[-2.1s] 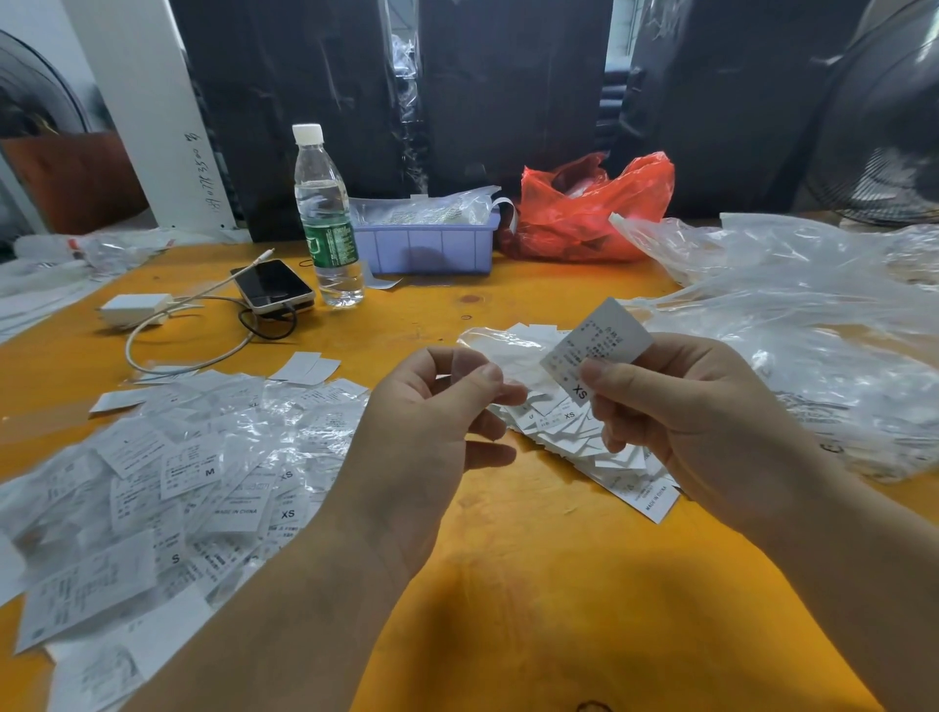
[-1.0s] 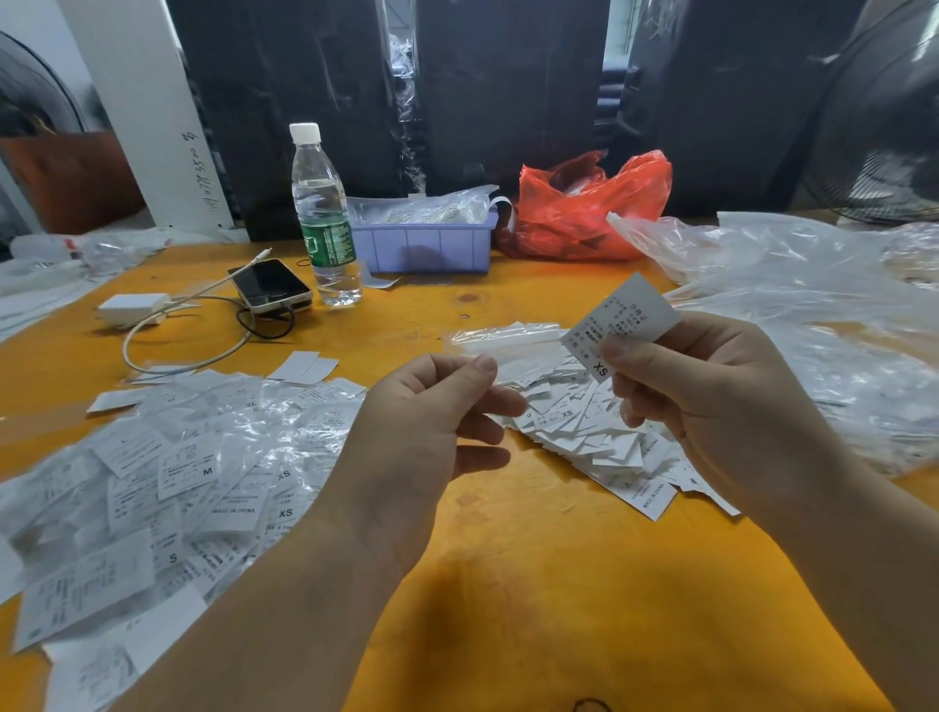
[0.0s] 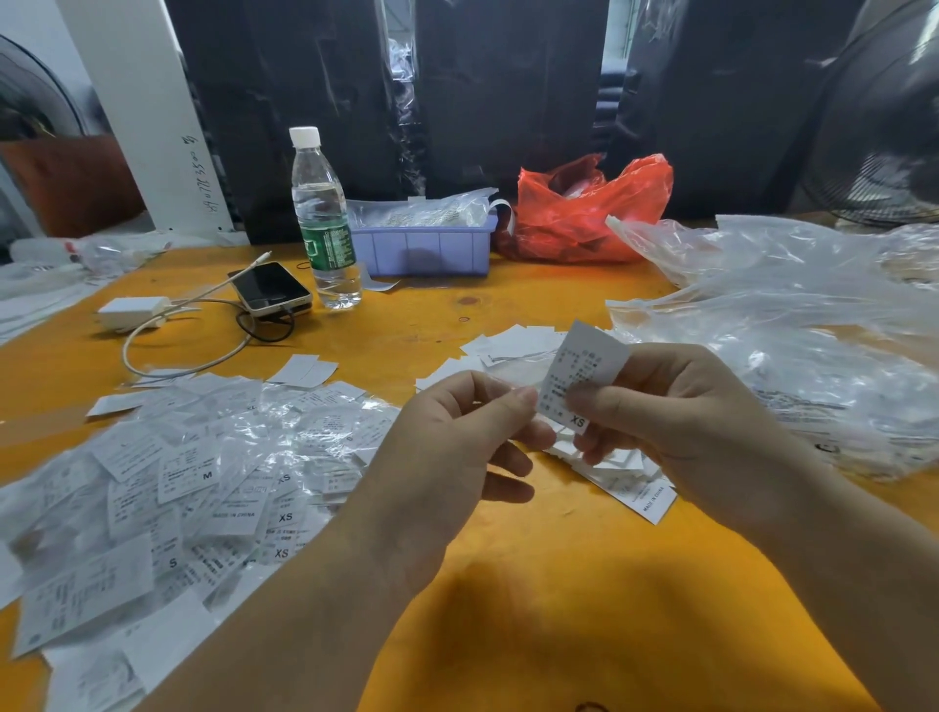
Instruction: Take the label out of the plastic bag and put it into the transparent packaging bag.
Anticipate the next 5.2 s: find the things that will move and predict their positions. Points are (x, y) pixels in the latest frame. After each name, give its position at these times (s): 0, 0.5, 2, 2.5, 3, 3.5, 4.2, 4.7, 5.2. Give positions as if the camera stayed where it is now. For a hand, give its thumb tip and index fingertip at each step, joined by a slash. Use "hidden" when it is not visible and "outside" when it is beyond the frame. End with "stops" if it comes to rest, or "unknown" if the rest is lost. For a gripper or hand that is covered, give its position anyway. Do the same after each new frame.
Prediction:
white XS size label: (582, 376) (577, 401) (571, 397) (578, 374) (567, 399) (531, 431) (548, 472) (556, 414) (544, 399)
small transparent packaging bag: (522, 391) (538, 465) (556, 496) (555, 480) (539, 471) (528, 441) (548, 469) (559, 412) (555, 395)
left hand: (550, 393)/(535, 410) (535, 406)/(549, 425) (564, 430)/(568, 454) (560, 415)/(562, 446) (546, 400)/(554, 425) (541, 393)/(543, 428) (579, 418)/(554, 457) (544, 420)/(546, 444) (522, 398)/(533, 423)
right hand: (583, 405)/(547, 398) (576, 420)/(542, 421) (594, 403)/(570, 339) (589, 390)/(591, 346) (581, 414)/(563, 361) (574, 408)/(551, 413) (566, 438)/(560, 456) (592, 396)/(594, 417) (582, 376)/(613, 418)

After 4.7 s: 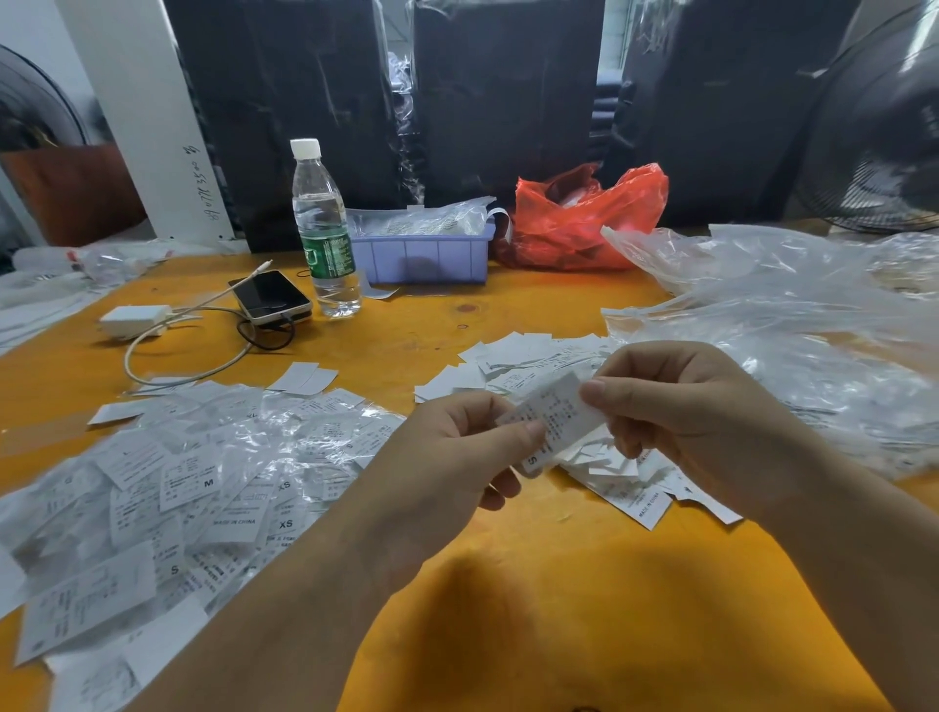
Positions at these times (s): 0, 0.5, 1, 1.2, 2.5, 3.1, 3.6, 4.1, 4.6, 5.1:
white XS size label: (552, 421) (540, 407) (527, 459) (482, 444) hidden hidden hidden hidden hidden hidden
small transparent packaging bag: (555, 420) (550, 403) (530, 451) (485, 438) hidden hidden hidden hidden hidden hidden
white XL size label: hidden hidden hidden hidden hidden (616, 457) (623, 440) (629, 424) (617, 406) (523, 353)
small transparent packaging bag: hidden hidden hidden hidden hidden hidden hidden hidden (663, 329) (591, 361)
left hand: (541, 427)/(542, 450) (518, 406)/(530, 430) (536, 416)/(533, 441) (485, 404)/(481, 397) (593, 439)/(591, 447) (574, 454)/(588, 458) (595, 426)/(609, 418) (603, 426)/(605, 433) (598, 403)/(606, 391) (488, 350)/(508, 330)
right hand: (586, 404)/(589, 424) (576, 385)/(607, 426) (574, 417)/(568, 428) (579, 403)/(583, 410) (741, 360)/(713, 345) (739, 400)/(749, 366) (764, 365)/(767, 325) (791, 400)/(778, 396) (691, 336)/(688, 318) (594, 376)/(597, 388)

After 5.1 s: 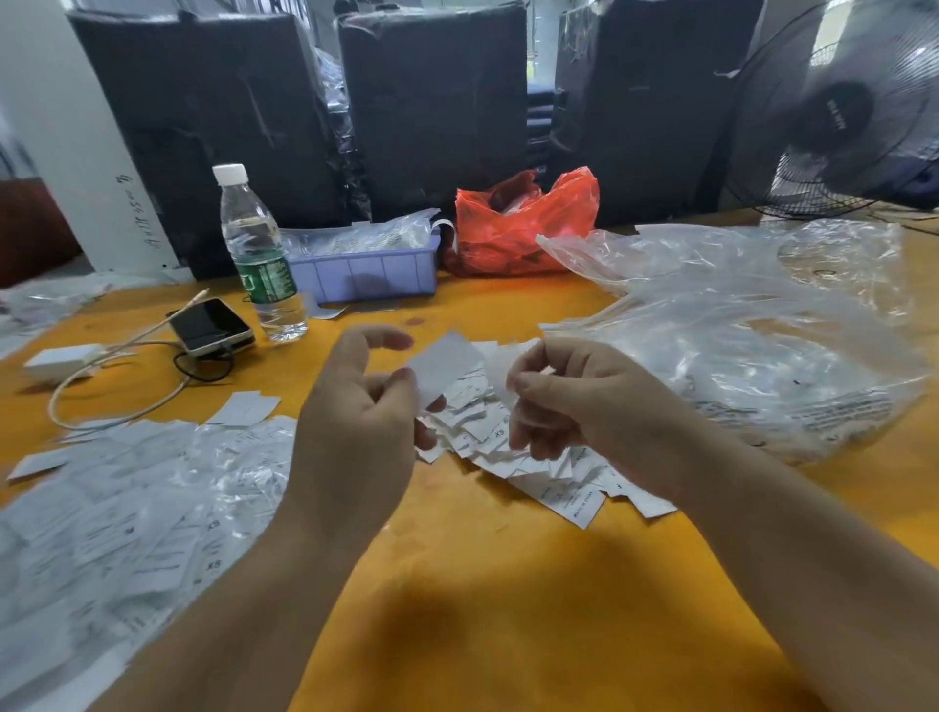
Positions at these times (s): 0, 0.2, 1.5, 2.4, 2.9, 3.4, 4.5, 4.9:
white XL size label: (439, 368) (434, 414) (460, 385) (464, 401) (467, 403) (464, 378) (476, 394) (467, 401)
small transparent packaging bag: (509, 370) (467, 457) (472, 443) (476, 456) (471, 464) (473, 481) (475, 509) (473, 506)
left hand: (406, 368)/(421, 348) (412, 395)/(448, 411) (474, 429)/(449, 443) (469, 423)/(483, 421) (481, 428)/(464, 443) (484, 442)/(476, 452) (491, 456)/(497, 451) (490, 447)/(504, 433)
right hand: (514, 384)/(515, 396) (458, 442)/(463, 459) (488, 389)/(470, 401) (491, 417)/(476, 361) (484, 416)/(488, 421) (479, 405)/(482, 413) (488, 415)/(500, 429) (473, 427)/(480, 438)

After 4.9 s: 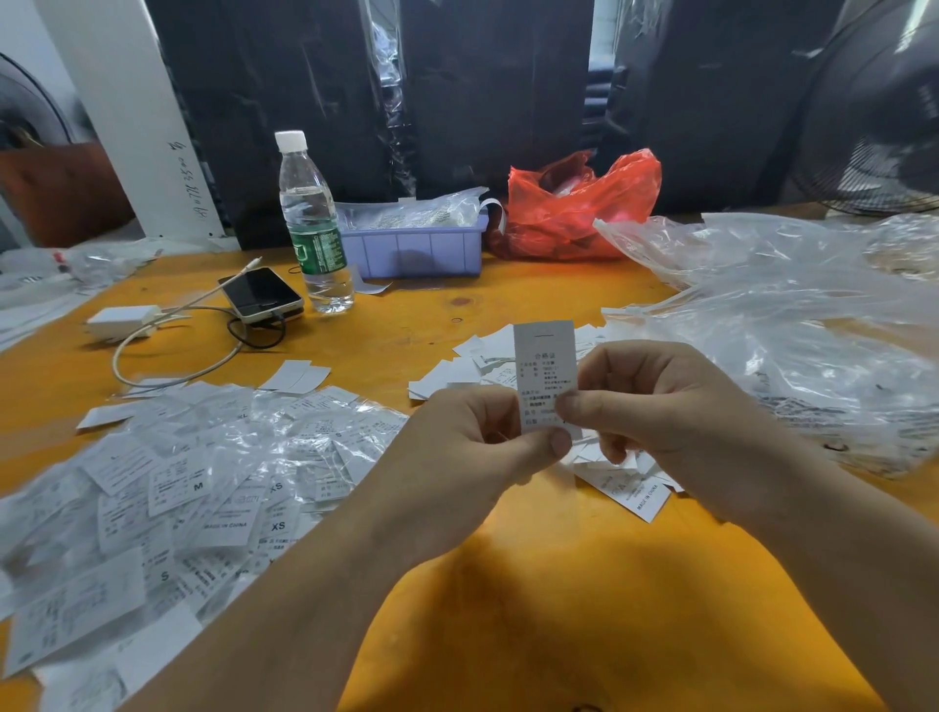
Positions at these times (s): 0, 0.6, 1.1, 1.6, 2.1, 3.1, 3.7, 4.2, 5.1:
white XL size label: (547, 380) (568, 353) (573, 354) (604, 334) (591, 356) (594, 360) (592, 364) (591, 367) (581, 372)
small transparent packaging bag: (549, 489) (556, 455) (555, 450) (555, 439) (552, 446) (547, 456) (568, 456) (577, 457) (570, 458)
left hand: (569, 430)/(583, 417) (541, 413)/(544, 427) (544, 404)/(544, 432) (557, 410)/(546, 438) (561, 415)/(549, 441) (559, 418)/(553, 442) (560, 425)/(561, 452) (560, 421)/(571, 454) (557, 413)/(563, 447)
right hand: (550, 408)/(562, 420) (573, 395)/(580, 394) (566, 403)/(567, 392) (610, 361)/(587, 358) (586, 393)/(571, 379) (596, 404)/(572, 376) (594, 394)/(571, 366) (592, 388)/(576, 368) (572, 397)/(551, 381)

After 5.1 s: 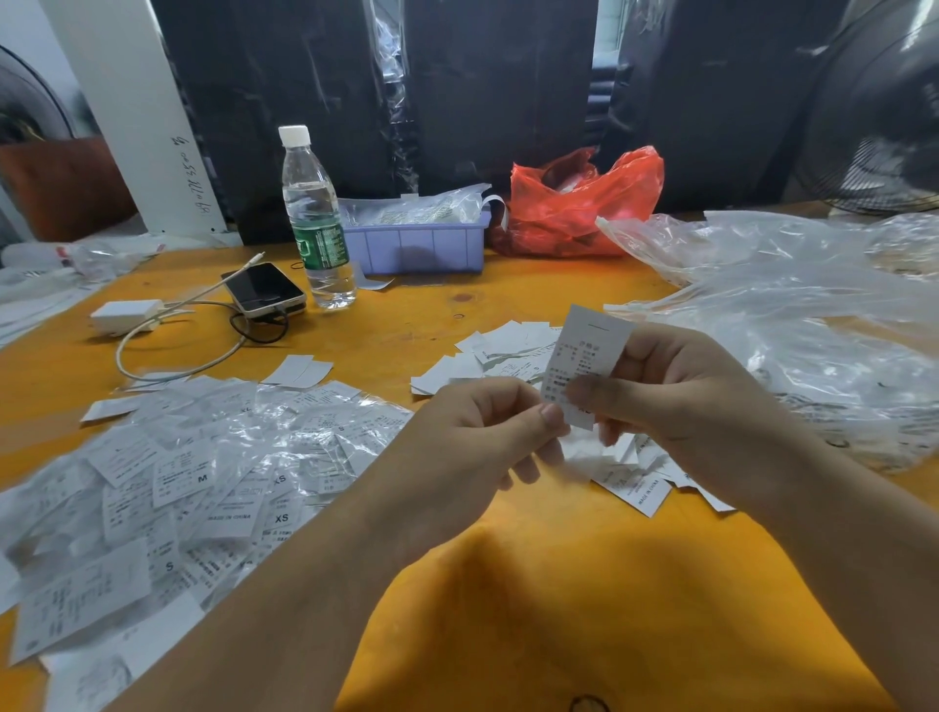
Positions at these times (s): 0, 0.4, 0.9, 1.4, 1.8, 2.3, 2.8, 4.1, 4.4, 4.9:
white XL size label: (584, 367) (596, 361) (601, 351) (598, 360) (580, 368) (550, 369) (559, 360) (562, 375) (569, 369) (566, 362)
small transparent packaging bag: (572, 452) (549, 454) (546, 455) (546, 454) (540, 469) (536, 469) (540, 464) (531, 479) (544, 472) (536, 465)
left hand: (560, 408)/(566, 441) (575, 417)/(557, 434) (583, 433)/(558, 437) (576, 424)/(558, 432) (574, 417)/(553, 430) (545, 405)/(550, 417) (548, 408)/(562, 421) (558, 411)/(569, 428) (551, 423)/(576, 419) (557, 402)/(566, 412)
right hand: (575, 392)/(554, 376) (591, 401)/(560, 378) (599, 393)/(571, 364) (598, 401)/(569, 377) (571, 405)/(546, 384) (572, 444)/(544, 425) (575, 400)/(561, 403) (565, 397)/(544, 377) (583, 386)/(562, 384) (582, 384)/(561, 380)

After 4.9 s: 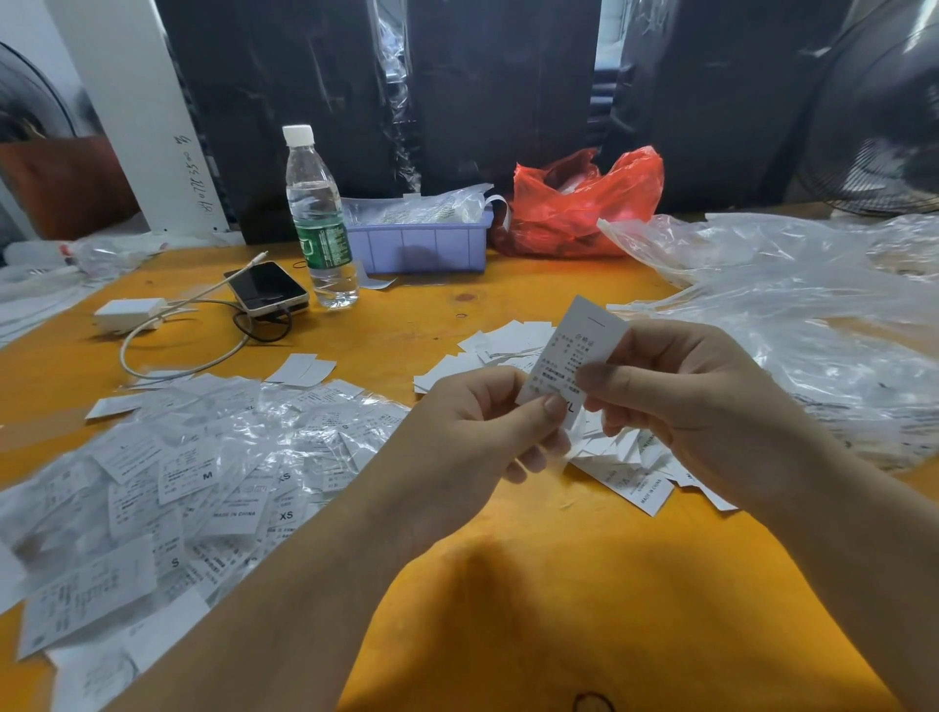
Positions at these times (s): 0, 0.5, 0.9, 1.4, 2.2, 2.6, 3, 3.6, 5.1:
white XL size label: (571, 361) (563, 356) (536, 347) (542, 353) (540, 364) (537, 367) (532, 360) (528, 355) (532, 367)
left hand: (561, 400)/(570, 411) (558, 405)/(574, 401) (534, 383)/(559, 389) (540, 392)/(569, 398) (536, 388)/(569, 407) (542, 409)/(576, 415) (525, 393)/(566, 401) (527, 385)/(563, 397) (533, 394)/(548, 417)
right hand: (587, 382)/(565, 379) (564, 397)/(572, 387) (555, 426)/(563, 437) (545, 430)/(542, 429) (562, 438)/(567, 453) (537, 431)/(555, 443) (556, 422)/(567, 439) (551, 434)/(559, 448) (546, 439)/(545, 443)

